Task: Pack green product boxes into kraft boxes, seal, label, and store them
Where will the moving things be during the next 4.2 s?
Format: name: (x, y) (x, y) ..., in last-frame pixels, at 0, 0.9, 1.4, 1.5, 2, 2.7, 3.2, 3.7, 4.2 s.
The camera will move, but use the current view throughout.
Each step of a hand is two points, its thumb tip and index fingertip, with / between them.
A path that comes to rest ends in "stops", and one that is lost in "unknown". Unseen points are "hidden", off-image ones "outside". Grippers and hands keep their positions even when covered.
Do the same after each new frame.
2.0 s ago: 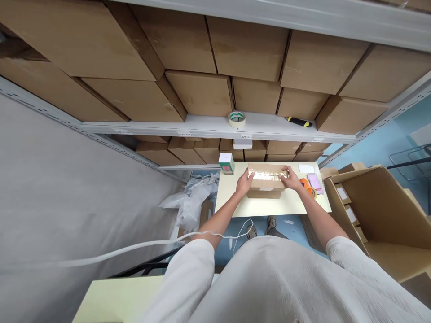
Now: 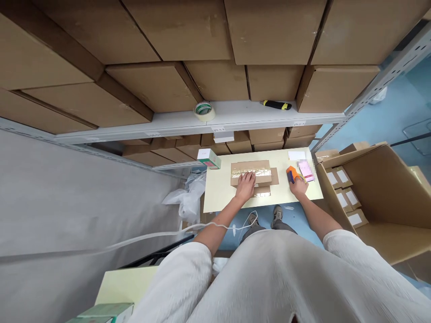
small kraft cardboard box: (252, 173) (251, 181) stops
orange and blue tape dispenser: (293, 176) (247, 172) (246, 171) (246, 171) (248, 171) (248, 173) (253, 172) (257, 172) (250, 172)
left hand: (253, 184)/(257, 173) (248, 184)/(252, 174) (246, 184)/(251, 175) (246, 184)/(251, 175) (236, 170)/(236, 165) (242, 170)/(239, 164) (246, 171)/(245, 162) (247, 170)/(243, 160) (235, 169)/(228, 160)
right hand: (288, 180)/(291, 180) (260, 168)/(259, 167) (260, 178)/(260, 169) (262, 177)/(260, 168) stops

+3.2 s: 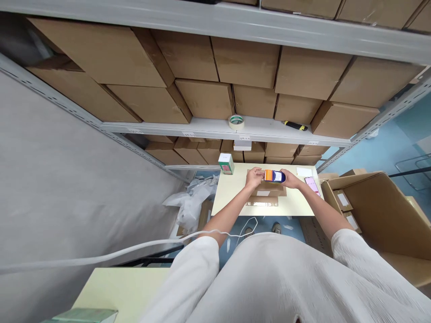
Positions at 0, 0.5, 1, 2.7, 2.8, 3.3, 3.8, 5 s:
orange and blue tape dispenser: (275, 176) (277, 176) (272, 176) (265, 175) (265, 175) (274, 175) (304, 181) (289, 183)
left hand: (264, 177)/(262, 169) (264, 175)/(262, 167) (253, 173)/(248, 165) (247, 181)/(247, 174) (250, 180)/(250, 172) (257, 188)/(255, 169) (256, 188)/(257, 171) (261, 192)/(265, 176)
right hand: (279, 184)/(279, 177) (281, 184)/(281, 177) (279, 184)/(278, 177) (271, 182)/(273, 175) (270, 182)/(273, 175) (284, 181)/(283, 177) (313, 187)/(309, 182) (297, 189)/(293, 185)

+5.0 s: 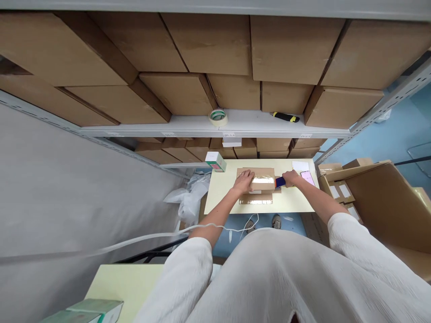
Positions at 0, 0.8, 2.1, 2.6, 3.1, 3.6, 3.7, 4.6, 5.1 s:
orange and blue tape dispenser: (281, 181) (292, 183) hidden (295, 185) stops
left hand: (251, 191)/(256, 174) (252, 191)/(255, 175) (239, 171)/(235, 163) (239, 190)/(236, 182) (243, 180)/(234, 170) (233, 179)/(229, 175) (232, 178)/(230, 172) (240, 198)/(239, 179) (238, 191)/(237, 174)
right hand: (290, 187)/(286, 182) (290, 188)/(292, 187) (269, 175)/(273, 165) (269, 190)/(272, 188) (268, 178)/(273, 173) (279, 179)/(276, 175) (282, 177)/(280, 172) (267, 192)/(267, 177) (268, 187)/(267, 174)

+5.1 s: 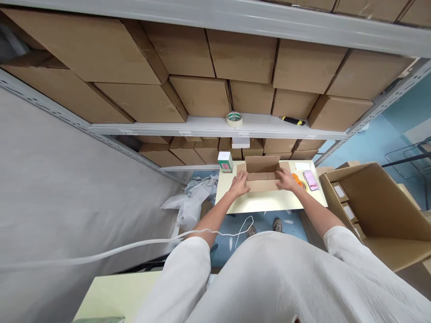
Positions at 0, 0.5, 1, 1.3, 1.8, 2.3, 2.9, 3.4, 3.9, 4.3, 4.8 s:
bunch of white packing paper: hidden hidden hidden (219, 280) (219, 280) (219, 280) (219, 280) (219, 280) (219, 280) (217, 284) (218, 290)
left hand: (250, 188)/(248, 172) (250, 184)/(249, 175) (257, 233)/(251, 221) (256, 280)/(246, 267) outside outside outside outside/(229, 317) (229, 305)/(228, 296) stops
right hand: (277, 183)/(275, 172) (281, 180)/(277, 174) (281, 213)/(275, 210) (274, 243)/(266, 241) outside outside outside unknown

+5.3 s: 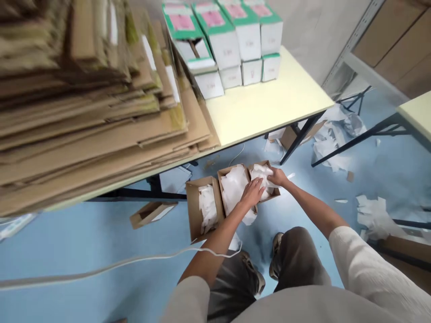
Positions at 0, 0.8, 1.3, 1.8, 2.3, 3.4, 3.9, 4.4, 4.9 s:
bunch of white packing paper: (263, 178) (362, 148) outside outside outside outside outside outside outside
left hand: (264, 187)/(264, 178) (380, 160)/(373, 125) outside outside outside outside outside outside outside
right hand: (269, 176)/(268, 173) (394, 156)/(386, 155) outside outside outside outside outside outside outside

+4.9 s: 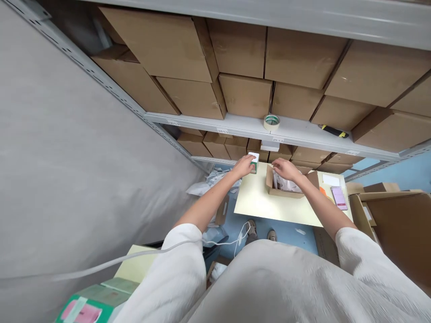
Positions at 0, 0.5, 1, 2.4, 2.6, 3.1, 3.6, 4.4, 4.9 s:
green and white product box: (253, 162) (253, 164) (254, 166) (292, 177) (291, 178) (292, 182) (292, 182) (292, 182) hidden
left hand: (251, 165)/(257, 159) (251, 166)/(257, 159) (253, 172)/(257, 164) (278, 181)/(283, 169) (276, 181)/(281, 172) (271, 174)/(274, 168) (275, 176)/(277, 167) (283, 185)/(280, 174) (279, 178)/(277, 167)
right hand: (275, 168)/(271, 167) (266, 166)/(263, 165) (263, 168)/(260, 166) (302, 184)/(301, 169) (302, 185)/(300, 172) (316, 176)/(312, 173) (312, 179)/(310, 172) (306, 179)/(310, 164) (306, 179)/(305, 172)

